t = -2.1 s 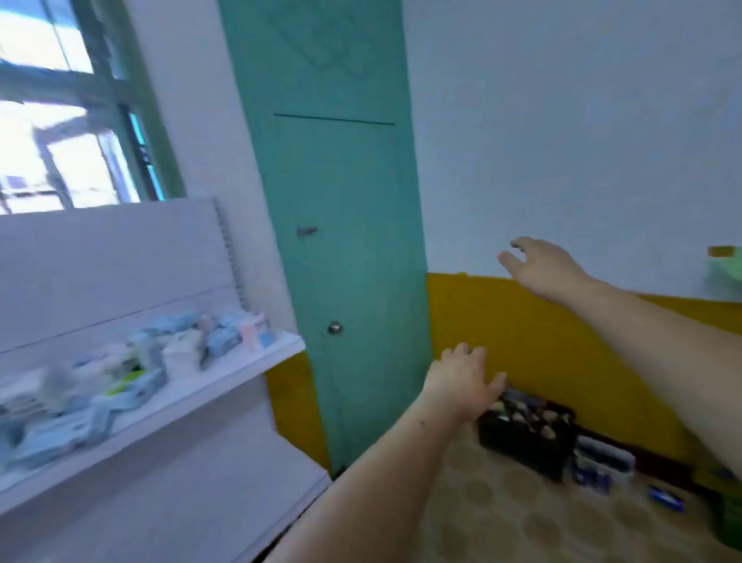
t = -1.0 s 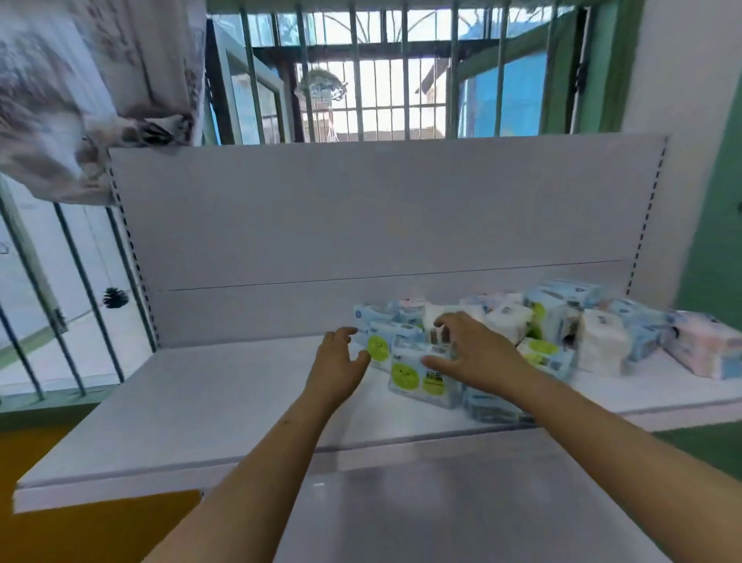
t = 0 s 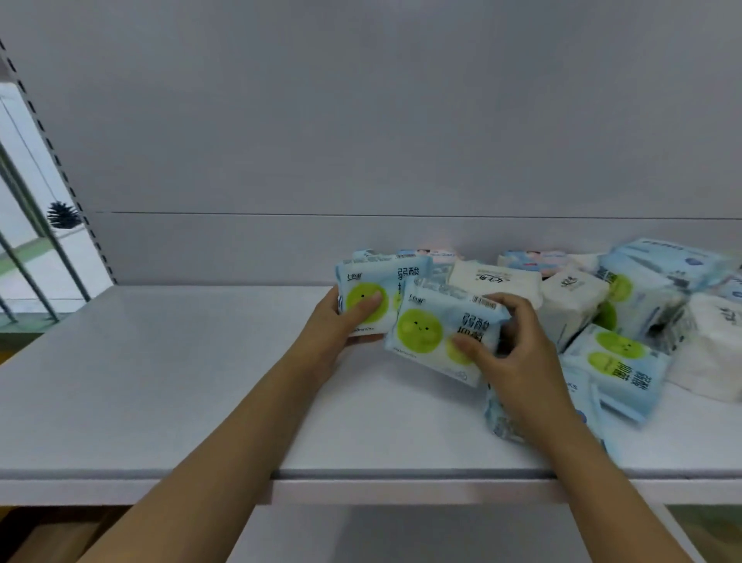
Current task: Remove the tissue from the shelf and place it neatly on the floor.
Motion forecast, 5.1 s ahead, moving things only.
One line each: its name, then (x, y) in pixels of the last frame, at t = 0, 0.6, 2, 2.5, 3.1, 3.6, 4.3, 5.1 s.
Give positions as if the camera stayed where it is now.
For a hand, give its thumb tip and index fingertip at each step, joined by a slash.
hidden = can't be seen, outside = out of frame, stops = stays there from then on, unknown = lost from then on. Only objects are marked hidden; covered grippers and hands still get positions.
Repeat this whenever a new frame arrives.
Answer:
blue tissue pack with green smiley: (380, 293) (462, 274) hidden hidden outside outside stops
blue tissue pack with green smiley: (446, 331) (580, 345) hidden hidden outside outside outside outside
left hand: (380, 297)/(380, 284) (469, 292)/(476, 271) unknown
right hand: (452, 342)/(478, 304) (622, 329)/(626, 299) unknown

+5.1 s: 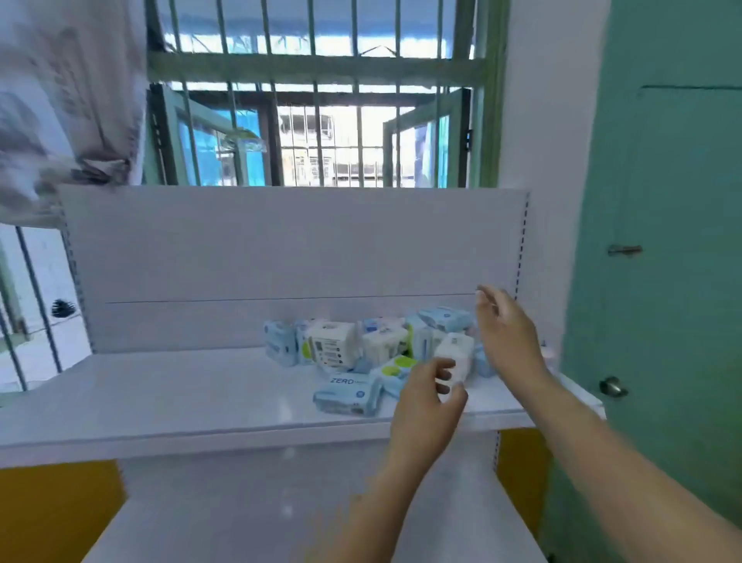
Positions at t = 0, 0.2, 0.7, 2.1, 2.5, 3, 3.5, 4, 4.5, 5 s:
blue ZERO tissue pack: (281, 341) (281, 341) (281, 341) (313, 304) (450, 470) outside outside outside outside outside
blue tissue pack with green smiley: (306, 342) (306, 342) (306, 342) (345, 312) (516, 506) hidden hidden outside outside outside
left hand: (460, 382)/(456, 362) (331, 377)/(329, 361) (255, 371)/(253, 358) (302, 292)/(327, 306) (435, 457)/(470, 470) outside outside outside outside outside
right hand: (477, 294)/(476, 286) (365, 313)/(373, 301) (290, 322)/(302, 302) (338, 277)/(343, 297) (498, 523)/(515, 528) unknown

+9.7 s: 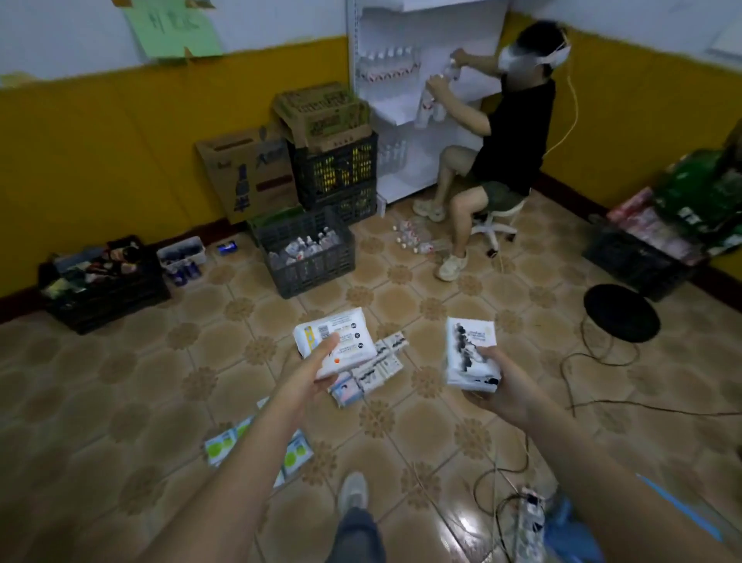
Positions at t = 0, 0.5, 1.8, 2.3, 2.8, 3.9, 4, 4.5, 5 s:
white tissue pack with black print: (335, 342) (382, 288) (413, 385) (417, 370) stops
white tissue pack with black print: (472, 354) (449, 288) (405, 354) stops
left hand: (338, 333)/(335, 336) (386, 280)/(380, 289) (414, 383)/(405, 384) (413, 365)/(412, 377) (405, 351)/(394, 355) outside unknown
right hand: (471, 349)/(464, 352) (452, 279)/(459, 284) (408, 349)/(412, 353) (421, 359)/(420, 365) (407, 322)/(412, 319) unknown

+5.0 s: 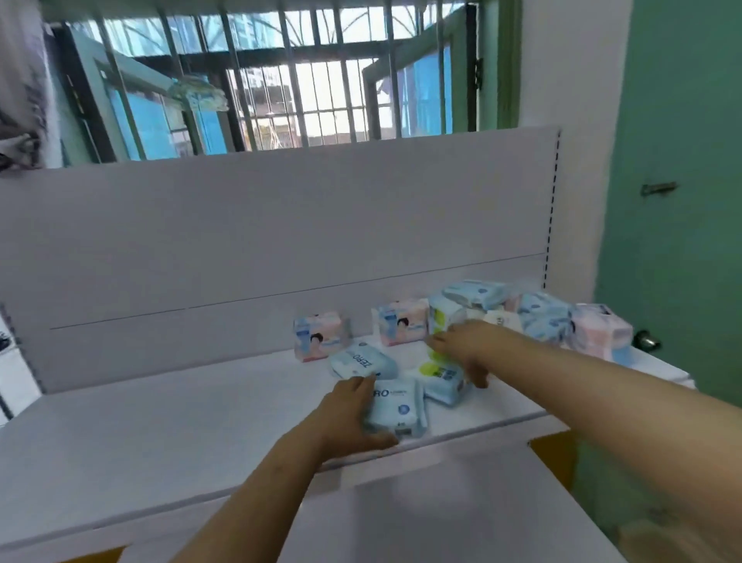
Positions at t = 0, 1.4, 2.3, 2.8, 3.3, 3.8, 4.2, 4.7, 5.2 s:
blue ZERO tissue pack: (392, 406) outside hidden hidden outside outside outside hidden hidden
blue tissue pack with green smiley: (441, 378) hidden hidden hidden hidden outside outside outside outside

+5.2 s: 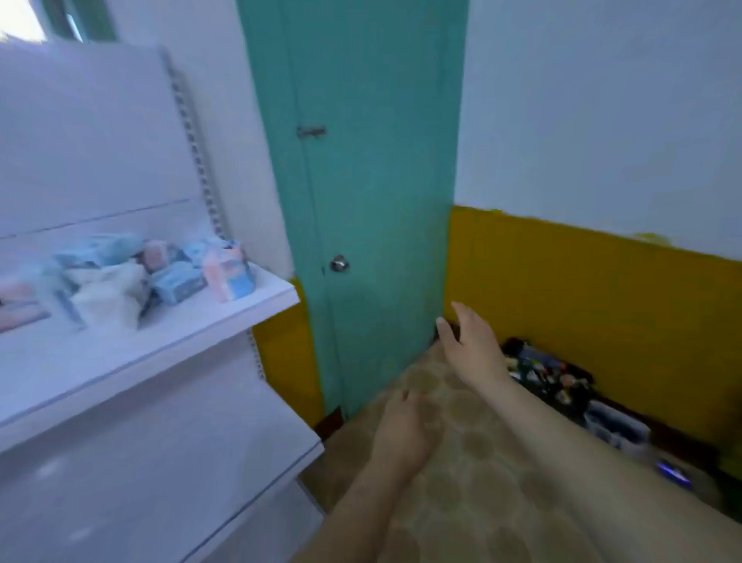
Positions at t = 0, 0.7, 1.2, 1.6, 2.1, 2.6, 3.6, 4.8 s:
left hand: (442, 410)/(428, 393) outside outside outside outside outside unknown
right hand: (440, 317)/(455, 302) outside outside outside outside outside unknown

